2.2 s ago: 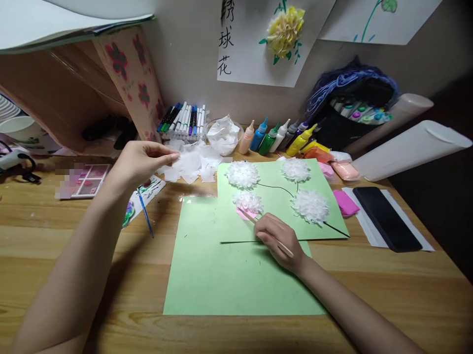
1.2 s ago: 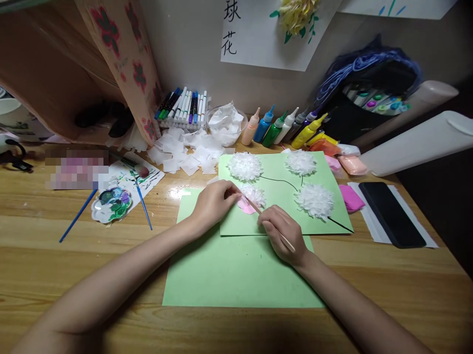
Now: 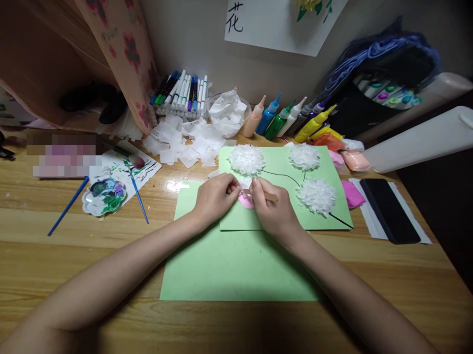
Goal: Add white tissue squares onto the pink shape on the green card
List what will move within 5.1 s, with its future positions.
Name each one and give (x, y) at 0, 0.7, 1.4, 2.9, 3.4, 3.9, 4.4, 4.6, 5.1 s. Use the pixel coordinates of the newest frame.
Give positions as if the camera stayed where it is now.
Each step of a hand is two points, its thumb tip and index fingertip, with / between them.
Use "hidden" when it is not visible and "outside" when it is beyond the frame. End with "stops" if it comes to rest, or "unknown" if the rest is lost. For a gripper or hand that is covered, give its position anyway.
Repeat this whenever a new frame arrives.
wooden pointed craft stick: (260, 195) (269, 207) (266, 186) (289, 220) (277, 210) (274, 221) (273, 214) (271, 201) (276, 195)
white tissue square: hidden hidden hidden (215, 175) (253, 198) (252, 196) (252, 193) hidden hidden
left hand: (239, 188)/(237, 191) (238, 188)/(237, 191) (237, 183)/(235, 191) (212, 174)/(207, 178) (244, 197)/(241, 199) (244, 192)/(242, 195) (234, 177)/(234, 182) (229, 175)/(230, 182) (229, 178)/(231, 183)
right hand: (253, 181)/(259, 200) (263, 194)/(264, 215) (260, 169)/(258, 193) (289, 208)/(279, 229) (275, 201)/(266, 216) (271, 214)/(264, 228) (267, 204)/(262, 221) (267, 185)/(265, 208) (271, 178)/(267, 202)

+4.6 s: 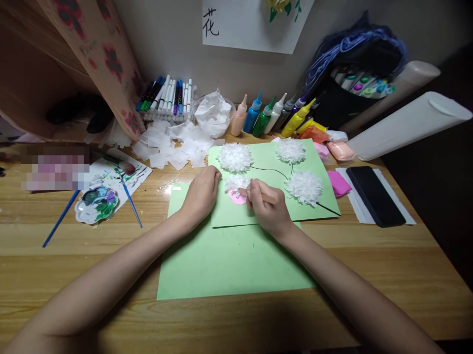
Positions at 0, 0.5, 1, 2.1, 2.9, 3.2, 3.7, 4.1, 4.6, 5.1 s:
wooden pointed craft stick: (256, 196) (261, 190) (259, 191) (278, 212) (288, 206) (296, 207) (292, 209) (289, 209) (289, 219) (254, 211)
white tissue square: hidden hidden hidden hidden hidden hidden hidden (198, 156) (234, 203) (233, 189)
left hand: (218, 174)/(220, 181) (219, 177)/(221, 182) (218, 178)/(220, 183) (207, 167)/(209, 170) (206, 155)/(206, 157) (214, 164)/(214, 164) (199, 155)/(199, 156) (198, 156)/(199, 156) (229, 193)/(228, 192) (225, 188)/(227, 185)
right hand: (252, 181)/(252, 203) (254, 174)/(253, 197) (253, 176)/(252, 198) (281, 195)/(273, 219) (296, 191)/(284, 212) (301, 192)/(286, 213) (295, 194)/(281, 214) (294, 194)/(282, 216) (295, 209)/(279, 228) (246, 204)/(248, 219)

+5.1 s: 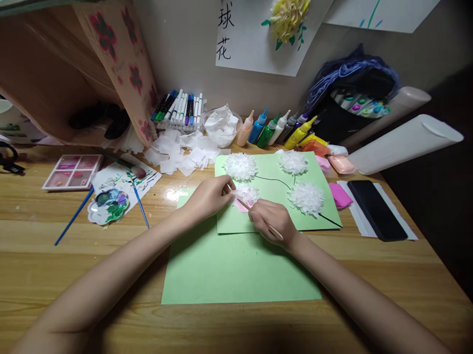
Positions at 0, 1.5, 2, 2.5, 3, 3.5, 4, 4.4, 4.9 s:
wooden pointed craft stick: (260, 218) (257, 206) (263, 186) (250, 186) (282, 217) (285, 224) (282, 223) (283, 221) (284, 219)
left hand: (231, 195)/(233, 193) (229, 186)/(232, 190) (228, 186)/(231, 191) (229, 186)/(231, 190) (230, 186)/(233, 185) (225, 189)/(229, 189) (195, 164)/(187, 154) (191, 155)/(192, 154) (191, 144)/(192, 147)
right hand: (253, 212)/(254, 226) (250, 196)/(250, 214) (257, 169)/(254, 190) (242, 171)/(250, 197) (287, 199)/(282, 221) (285, 209)/(282, 235) (284, 208)/(284, 233) (285, 205)/(279, 228) (290, 203)/(281, 224)

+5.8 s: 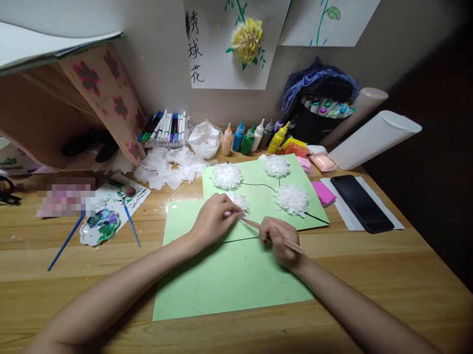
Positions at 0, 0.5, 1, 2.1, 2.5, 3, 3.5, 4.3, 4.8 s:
wooden pointed craft stick: (271, 234) (265, 228) (258, 220) (265, 223) (261, 218) (262, 201) (245, 191) (249, 225) (252, 224)
left hand: (241, 213)/(244, 214) (214, 193)/(218, 193) (212, 196)/(217, 195) (214, 197)/(218, 198) (214, 197)/(218, 198) (215, 197)/(218, 198) (215, 197)/(219, 198) (186, 177)/(178, 172) (176, 166)/(175, 171)
right hand: (270, 226)/(265, 244) (261, 221)/(256, 238) (252, 209)/(253, 227) (260, 212)/(261, 231) (253, 208)/(253, 225) (257, 186)/(255, 206) (233, 179)/(241, 200) (247, 208)/(251, 231) (250, 207)/(253, 229)

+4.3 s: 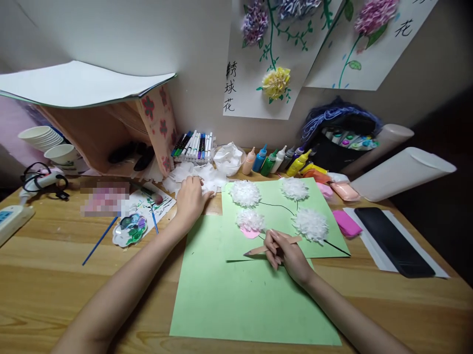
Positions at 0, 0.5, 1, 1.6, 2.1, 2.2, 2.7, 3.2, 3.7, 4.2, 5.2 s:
wooden pointed craft stick: (272, 247) (275, 246) (313, 249) (297, 254) (292, 249) (293, 251) (293, 245) (278, 210) (293, 230) (278, 214) (298, 248)
white tissue square: hidden (204, 184) (269, 246) (269, 231) (262, 226) (262, 226) hidden hidden hidden hidden hidden
left hand: (210, 190)/(203, 185) (204, 180)/(202, 184) (265, 235)/(259, 238) (268, 226)/(259, 228) (238, 216)/(236, 224) (238, 216)/(236, 224) (238, 217)/(236, 224) (238, 217)/(236, 223) (237, 217)/(236, 224) (237, 217)/(236, 224) (205, 190)/(202, 195)
right hand: (270, 229)/(273, 252) (273, 228)/(275, 251) (321, 240)/(303, 255) (297, 250)/(284, 258) (293, 242)/(281, 252) (293, 245)/(280, 253) (292, 237)/(279, 248) (272, 195)/(272, 218) (292, 216)/(282, 235) (270, 199)/(269, 221) (307, 231)/(291, 252)

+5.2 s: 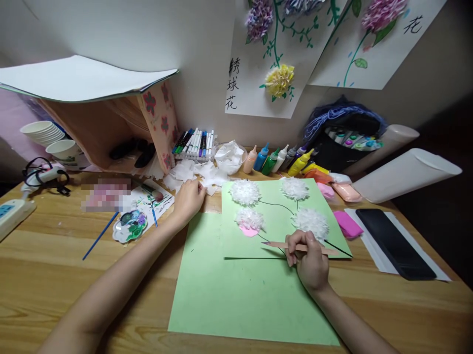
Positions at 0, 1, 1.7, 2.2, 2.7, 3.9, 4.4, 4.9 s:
wooden pointed craft stick: (297, 248) (292, 250) (281, 241) (290, 228) (281, 252) (268, 215) (298, 246) (298, 257)
white tissue square: (202, 184) (259, 226) (256, 224) hidden hidden hidden hidden hidden
left hand: (205, 188)/(202, 193) (253, 226)/(251, 229) (233, 210)/(235, 209) (233, 210)/(235, 209) (233, 210)/(236, 210) (234, 210)/(236, 210) (223, 198)/(225, 198) (209, 182)/(206, 180)
right hand: (307, 231)/(290, 252) (292, 240)/(279, 253) (277, 230)/(272, 246) (284, 211)/(278, 231) (274, 241)/(272, 257) (258, 204)/(265, 227) (300, 229)/(287, 248) (297, 244)/(284, 262)

